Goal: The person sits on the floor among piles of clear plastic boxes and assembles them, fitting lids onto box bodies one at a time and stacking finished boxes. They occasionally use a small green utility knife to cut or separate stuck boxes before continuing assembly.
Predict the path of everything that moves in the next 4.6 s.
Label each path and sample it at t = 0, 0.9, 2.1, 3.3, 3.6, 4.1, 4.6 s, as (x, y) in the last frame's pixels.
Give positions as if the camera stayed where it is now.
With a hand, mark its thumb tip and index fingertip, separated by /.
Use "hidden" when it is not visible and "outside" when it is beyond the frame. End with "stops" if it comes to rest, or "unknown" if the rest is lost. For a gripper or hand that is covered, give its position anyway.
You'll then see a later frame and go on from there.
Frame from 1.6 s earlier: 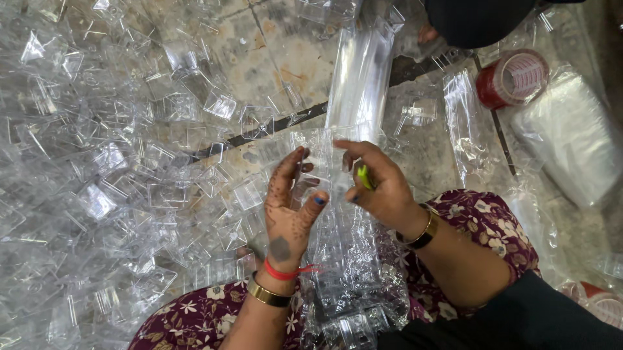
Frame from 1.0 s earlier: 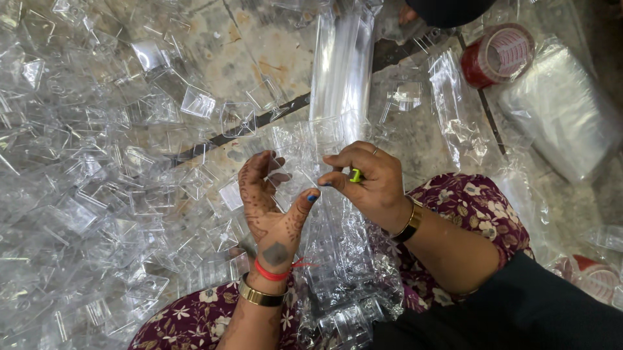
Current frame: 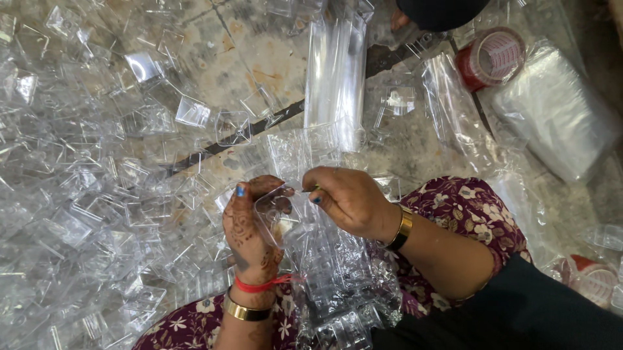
green utility knife: (317, 189) (323, 196) (330, 183) (332, 186) (326, 191) (327, 202) (336, 204)
small clear plastic box: (282, 214) (290, 221) (292, 199) (294, 211) stops
left hand: (236, 189)/(272, 187) (253, 185)/(278, 189) (301, 221)/(259, 168) (301, 255)/(265, 182) (319, 250)/(267, 188) (314, 246)/(258, 189) (250, 211)/(275, 174)
right hand: (308, 199)/(307, 183) (315, 256)/(321, 193) (324, 230)/(331, 185) (330, 248)/(330, 188) (321, 247)/(323, 189) (315, 234)/(329, 201) (321, 226)/(339, 204)

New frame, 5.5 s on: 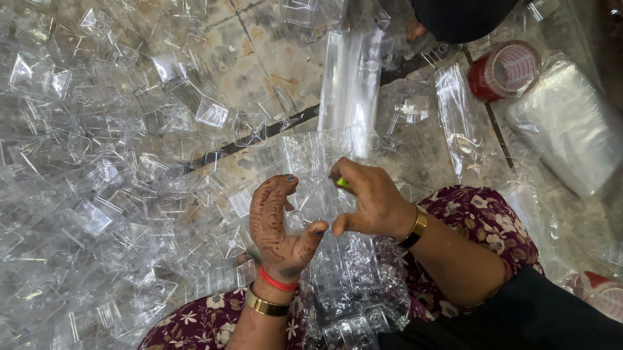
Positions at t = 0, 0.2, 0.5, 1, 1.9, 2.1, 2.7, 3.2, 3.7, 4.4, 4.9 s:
green utility knife: (343, 183) (338, 187) (335, 190) (337, 190) (338, 201) (341, 206) (347, 182) (355, 200) (351, 195) (335, 191) (334, 196)
small clear plastic box: (313, 202) (313, 204) (309, 205) (308, 205) (301, 201) (302, 202) (312, 208) (315, 201) (303, 191) (308, 208) (307, 214)
left hand: (328, 226)/(295, 180) (330, 225)/(295, 181) (329, 217)/(296, 186) (326, 213)/(293, 183) (322, 206)/(285, 179) (324, 216)/(283, 184) (352, 235)/(306, 192) (350, 227)/(302, 184) (276, 196)/(279, 164) (313, 217)/(285, 169) (317, 218)/(287, 176)
right hand: (336, 235)/(340, 183) (332, 242)/(336, 189) (331, 237)/(334, 188) (331, 232)/(334, 190) (323, 220)/(334, 201) (326, 217)/(343, 207) (335, 187)/(328, 194) (334, 179)/(325, 187) (350, 160)/(332, 173) (327, 251)/(330, 190) (325, 251)/(335, 198)

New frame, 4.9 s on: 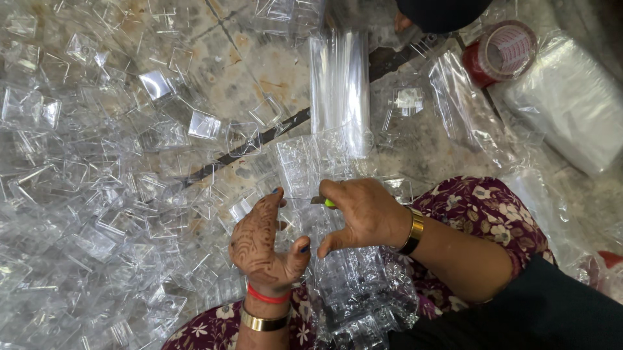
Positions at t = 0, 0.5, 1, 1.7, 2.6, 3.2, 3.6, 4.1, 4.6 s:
green utility knife: (329, 202) (328, 206) (328, 222) (349, 204) (355, 199) (365, 186) (367, 249) outside outside
small clear plastic box: (302, 225) (302, 226) (297, 232) (309, 238) (298, 181) (273, 204) (306, 276) outside outside
left hand: (310, 231)/(278, 188) (320, 240)/(280, 193) (326, 243)/(272, 202) (345, 259)/(288, 210) (284, 210)/(267, 175) (247, 215)/(274, 216) (178, 302)/(171, 270) outside outside
right hand: (324, 260)/(331, 204) (327, 270)/(329, 202) (316, 259)/(330, 220) (330, 211)/(330, 218) (347, 170)/(319, 168) (348, 157)/(344, 161) (335, 235)/(332, 231) outside/(374, 343) outside

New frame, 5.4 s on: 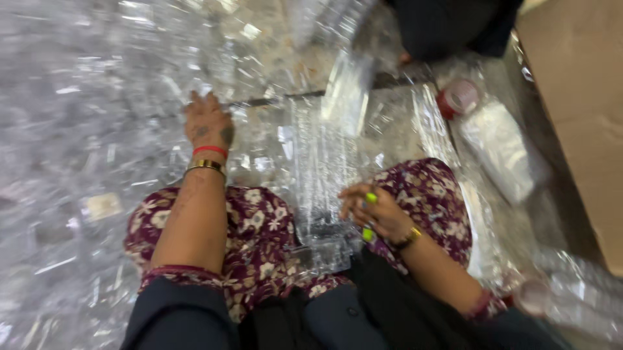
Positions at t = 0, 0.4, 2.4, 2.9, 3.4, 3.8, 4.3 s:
green utility knife: (369, 214) (369, 191) outside (577, 337) (441, 284) (348, 248) (360, 245)
left hand: (231, 103)/(210, 85) (243, 89)/(228, 80) unknown
right hand: (352, 199)/(333, 188) (347, 174)/(328, 171) outside outside (490, 230)/(496, 214) (319, 262)/(316, 245) (334, 262)/(322, 246)

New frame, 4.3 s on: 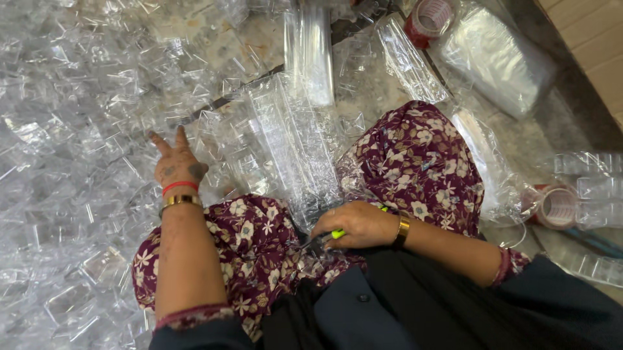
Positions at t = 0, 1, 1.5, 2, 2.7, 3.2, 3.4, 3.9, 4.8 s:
green utility knife: (352, 226) (273, 55) (269, 55) (262, 62) (265, 62) (267, 61) (271, 68) (265, 65) (279, 79)
small clear plastic box: hidden (205, 67) (215, 68) (242, 70) (239, 66) (240, 66) (243, 73) (249, 73) (257, 79)
left hand: (207, 164)/(174, 108) (172, 50)/(196, 37) (189, 61)/(212, 55) (229, 72)/(230, 62) (230, 67)/(213, 55) (214, 63)/(219, 53) (212, 63)/(224, 56) (220, 60)/(237, 55) (229, 64)/(244, 61)
right hand: (331, 250)/(315, 238) (244, 53)/(251, 54) (265, 52)/(269, 53) (249, 85)/(267, 69) (255, 77)/(274, 82) (268, 58)/(263, 59) (268, 81)/(269, 71) (262, 91)/(266, 70) (271, 105)/(286, 88)

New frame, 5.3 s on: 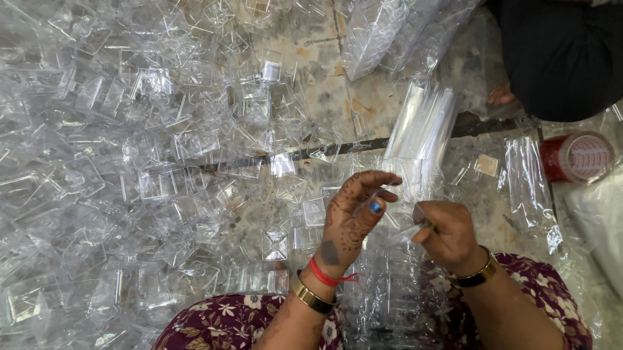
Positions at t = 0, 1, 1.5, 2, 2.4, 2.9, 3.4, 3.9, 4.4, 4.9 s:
green utility knife: (426, 224) (439, 214) (450, 216) (446, 216) (438, 207) (422, 212) (423, 219) (424, 211) (420, 214) (430, 204)
small clear plastic box: (397, 216) (401, 208) (405, 208) (406, 199) (397, 191) (396, 204) (394, 211) (395, 206) (394, 207) (388, 192)
left hand: (381, 203)/(391, 178) (372, 191)/(393, 164) (382, 198)/(398, 165) (377, 201)/(397, 165) (406, 216)/(382, 161) (418, 232)/(390, 175) (382, 192)/(394, 177) (421, 240)/(395, 179) (420, 239)/(389, 178) (410, 217)/(368, 169)
right hand: (415, 234)/(420, 224) (417, 214)/(410, 179) (424, 220)/(418, 185) (420, 215)/(419, 180) (417, 227)/(416, 181) (409, 229)/(417, 216) (423, 223)/(422, 223) (411, 240)/(416, 209) (409, 235)/(416, 216) (413, 223)/(420, 207)

